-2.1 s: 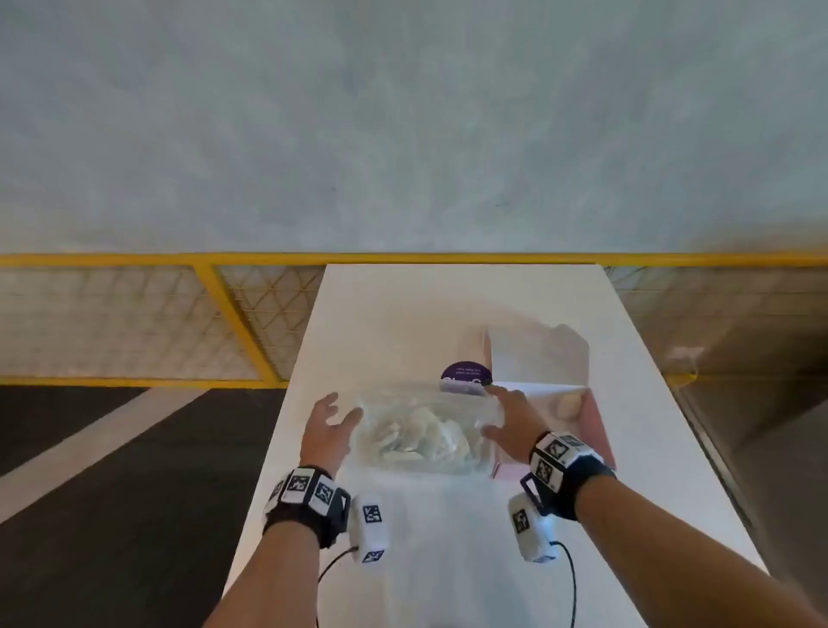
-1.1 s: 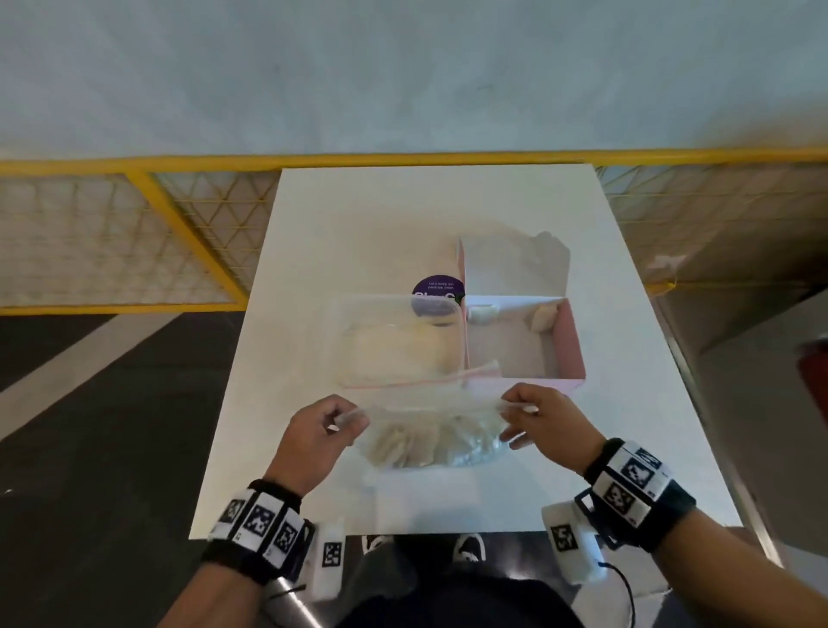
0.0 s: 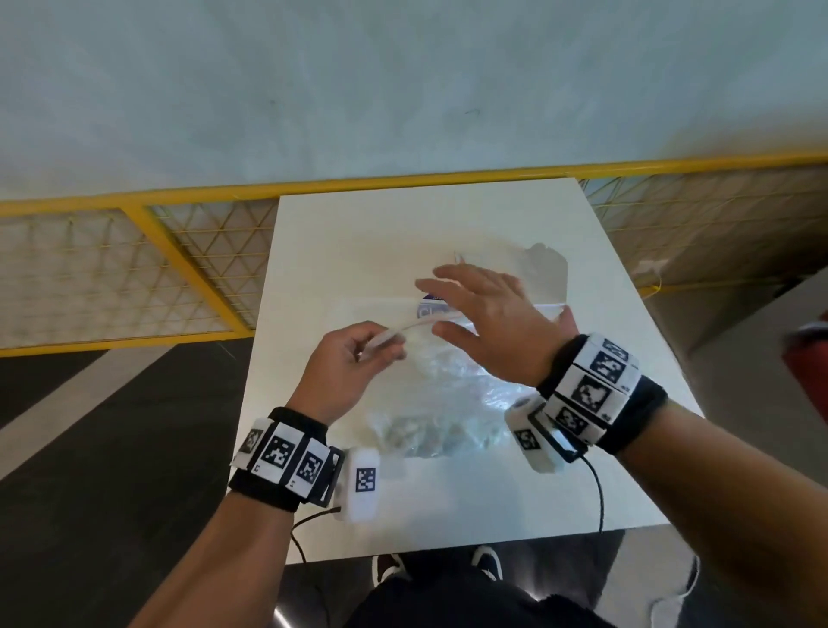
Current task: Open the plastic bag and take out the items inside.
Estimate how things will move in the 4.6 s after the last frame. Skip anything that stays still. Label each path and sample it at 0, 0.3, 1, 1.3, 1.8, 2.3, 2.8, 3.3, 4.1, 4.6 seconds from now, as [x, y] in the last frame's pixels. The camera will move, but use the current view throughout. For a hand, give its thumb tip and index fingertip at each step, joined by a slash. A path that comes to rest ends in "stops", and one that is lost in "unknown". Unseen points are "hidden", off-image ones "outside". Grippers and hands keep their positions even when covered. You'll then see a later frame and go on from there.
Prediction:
clear plastic zip bag: [437, 404] [415, 399] [413, 408] [416, 411] [416, 413] [422, 409] [433, 405] [440, 405] [426, 388] [431, 394]
left hand: [399, 347]/[404, 344] [365, 325]/[341, 350] [381, 320]/[382, 326] [383, 327]/[386, 336] [403, 337]/[378, 326] [405, 334]/[385, 337] [379, 350]/[403, 321] [401, 369]/[391, 294] [354, 326]/[342, 315] [342, 355]/[344, 348]
right hand: [435, 321]/[421, 286] [409, 313]/[404, 318] [377, 320]/[392, 321] [398, 323]/[401, 327] [396, 319]/[396, 317] [403, 325]/[400, 317] [418, 326]/[417, 325] [434, 346]/[420, 335] [506, 357]/[508, 311] [515, 349]/[520, 345]

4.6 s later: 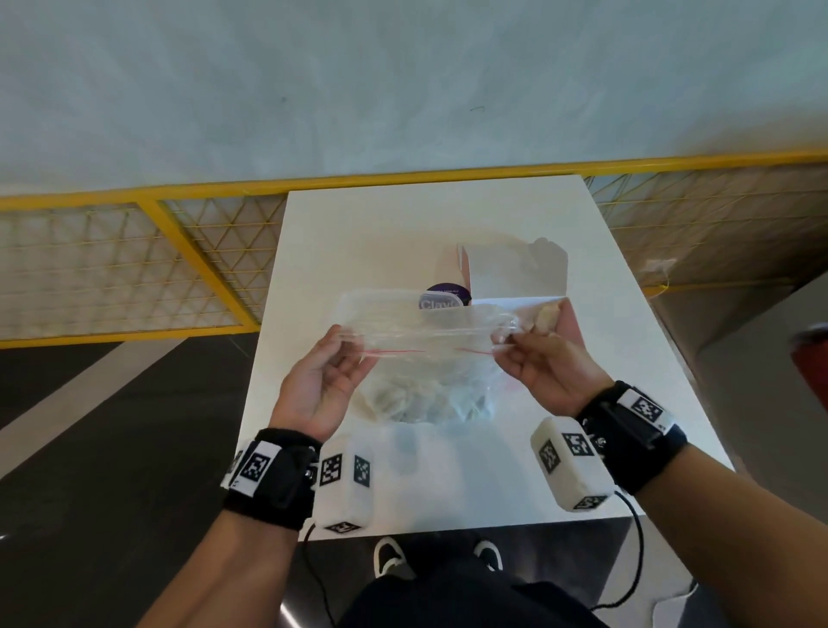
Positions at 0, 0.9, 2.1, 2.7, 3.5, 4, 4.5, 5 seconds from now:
clear plastic zip bag: [427, 375] [444, 392] [439, 411] [432, 411] [465, 416] [454, 420] [455, 412] [449, 417]
left hand: [343, 337]/[344, 330] [417, 395]/[397, 390] [390, 399]/[402, 395] [386, 383]/[407, 390] [418, 431]/[426, 404] [422, 454]/[417, 387] [421, 426]/[414, 382] [429, 446]/[423, 383]
right hand: [509, 335]/[513, 329] [510, 352]/[507, 362] [476, 430]/[480, 406] [465, 398]/[463, 406] [490, 386]/[483, 398] [511, 416]/[487, 398] [509, 421]/[494, 393] [467, 418]/[471, 396]

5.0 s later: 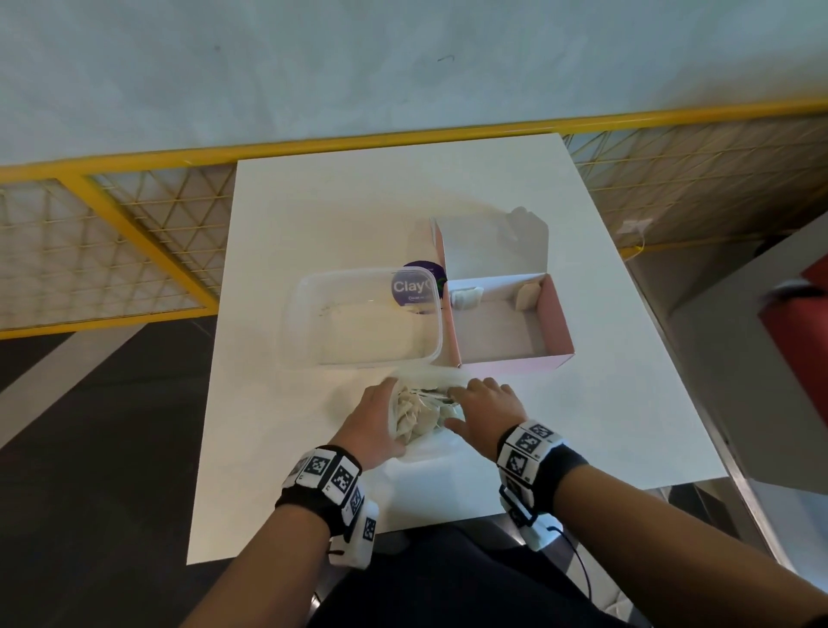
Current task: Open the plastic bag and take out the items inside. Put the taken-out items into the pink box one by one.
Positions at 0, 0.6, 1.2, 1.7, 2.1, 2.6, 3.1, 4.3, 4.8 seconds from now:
clear plastic zip bag: [427, 414] [437, 415] [445, 416] stops
handful of pale tea bags: hidden hidden [441, 356] [431, 373] [414, 361] [397, 329] [380, 320] [409, 335] [411, 319]
stack of pale tea bags: hidden hidden hidden hidden [460, 320] [442, 367] [466, 347] [490, 281] [427, 349]
left hand: [407, 444]/[398, 376] [417, 432]/[408, 387] [443, 353]/[448, 324] [435, 375]/[446, 356] [427, 361]/[426, 342] [407, 335]/[401, 318] [387, 323]/[384, 304] [403, 338]/[416, 314] [436, 349]/[428, 310]
right hand: [446, 413]/[449, 387] [468, 401]/[470, 397] [450, 344]/[449, 342] [443, 346]/[441, 317] [476, 314]/[477, 320] [442, 344]/[445, 348] [474, 324]/[481, 318] [507, 268]/[506, 271] [432, 326]/[441, 329]

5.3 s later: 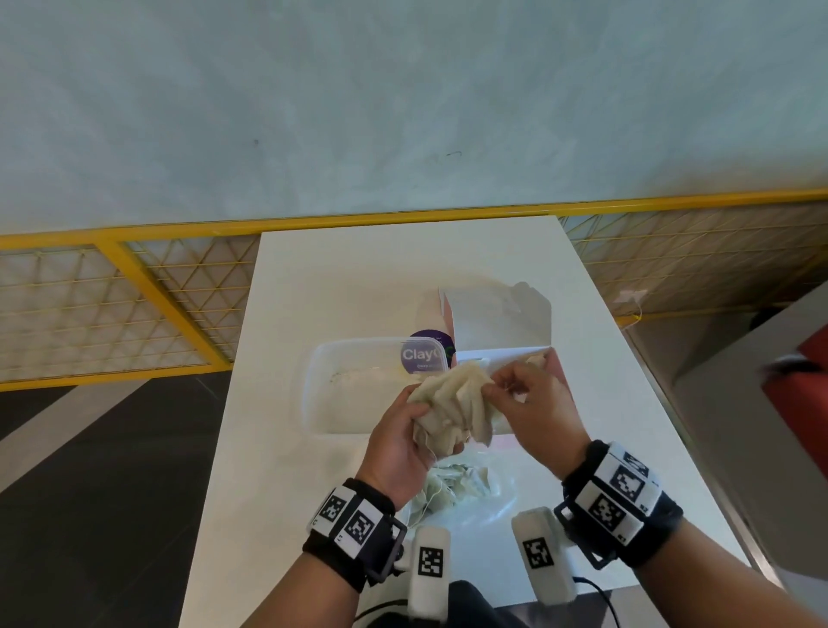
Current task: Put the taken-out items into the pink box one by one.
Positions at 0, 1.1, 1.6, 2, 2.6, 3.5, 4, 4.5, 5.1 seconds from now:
handful of pale tea bags: [437, 407] [442, 423] [419, 402] [431, 411] [435, 419] [438, 417] [427, 413] [418, 411] [423, 431]
stack of pale tea bags: [474, 401] [480, 420] [507, 395] [464, 424] [501, 382] [473, 432] [461, 436] [443, 420] [447, 440]
left hand: [435, 404]/[445, 389] [459, 431]/[455, 408] [431, 411]/[423, 388] [461, 438]/[463, 404] [427, 416]/[444, 402] [467, 450]/[456, 397] [440, 439]/[438, 405] [436, 433]/[426, 401] [439, 445]/[439, 413]
right hand: [486, 385]/[491, 391] [489, 397]/[497, 403] [514, 395]/[529, 400] [475, 400]/[481, 404] [517, 377]/[512, 386] [473, 411]/[465, 417] [470, 422]/[468, 427] [454, 418]/[453, 418] [456, 432]/[452, 428]

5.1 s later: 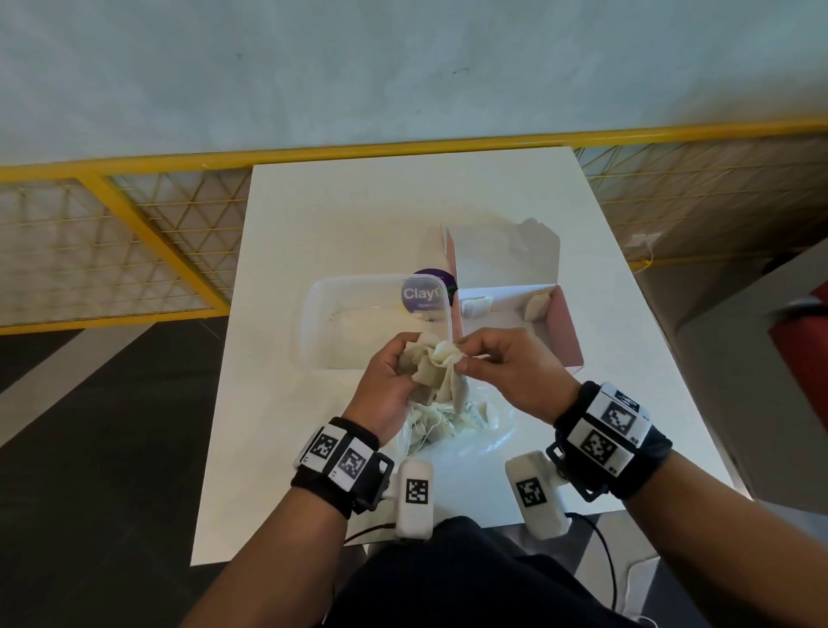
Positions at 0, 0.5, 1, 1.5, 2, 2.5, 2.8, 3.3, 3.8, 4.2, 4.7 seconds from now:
handful of pale tea bags: [422, 363] [422, 362] [426, 365] [422, 367] [423, 342] [428, 360] [429, 358] [410, 360] [457, 368] hidden hidden
stack of pale tea bags: [446, 372] [453, 364] [455, 371] [483, 320] [449, 387] [458, 372] [464, 372] [515, 324] [509, 338] [483, 316] [482, 318]
left hand: [438, 376]/[439, 345] [437, 365]/[432, 353] [446, 379]/[455, 358] [419, 370]/[425, 331] [446, 368]/[425, 310] [427, 367]/[442, 345] [435, 359]/[442, 339] [406, 361]/[422, 357] [464, 365]/[469, 370] [462, 370]/[474, 351] [465, 371]/[476, 352]
right hand: [455, 363]/[452, 360] [473, 357]/[470, 354] [460, 348]/[449, 326] [498, 312]/[501, 319] [458, 373]/[459, 369] [469, 355]/[463, 357] [473, 353]/[465, 334] [527, 316]/[524, 316] [508, 325]/[505, 320] [496, 308]/[489, 301] [499, 312]/[502, 308]

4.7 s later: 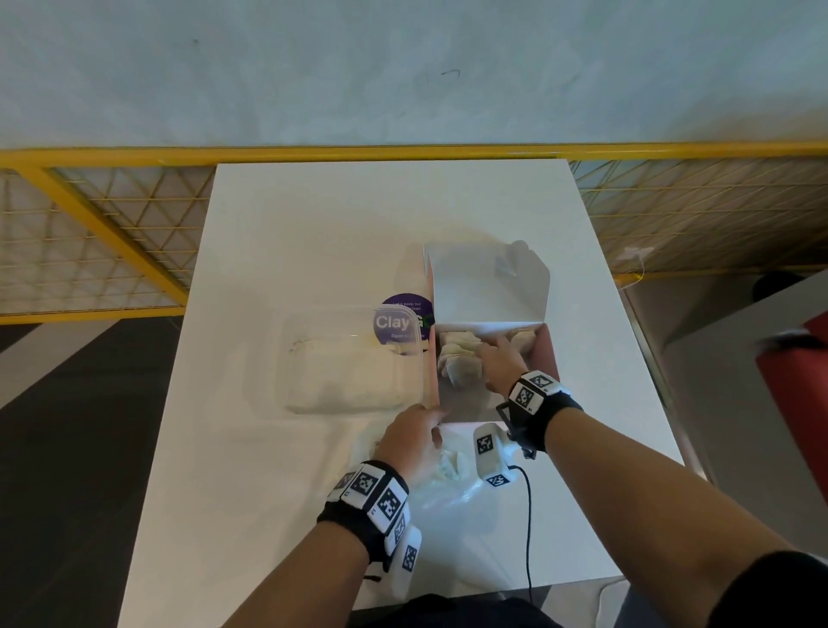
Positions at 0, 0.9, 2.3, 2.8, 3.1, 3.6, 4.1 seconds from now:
clear plastic zip bag: [446, 471] [446, 471] [388, 468] [385, 470] [389, 470] [399, 475] [388, 485]
stack of pale tea bags: [459, 359] [450, 351] [437, 376] stops
handful of pale tea bags: hidden hidden hidden hidden [409, 460] [434, 420] [416, 420]
pink cardboard box: [492, 369] [491, 361] [479, 389] stops
left hand: [436, 424]/[450, 400] [439, 423]/[452, 394] [359, 478]/[364, 449] [363, 512]/[357, 433] [365, 499]/[357, 431] [344, 471]/[353, 442] [303, 423]/[329, 417]
right hand: [479, 352]/[482, 344] [463, 359]/[461, 344] [390, 501]/[368, 449] [397, 480]/[394, 460] [411, 466]/[410, 449] [427, 432]/[426, 423] [414, 436]/[416, 442]

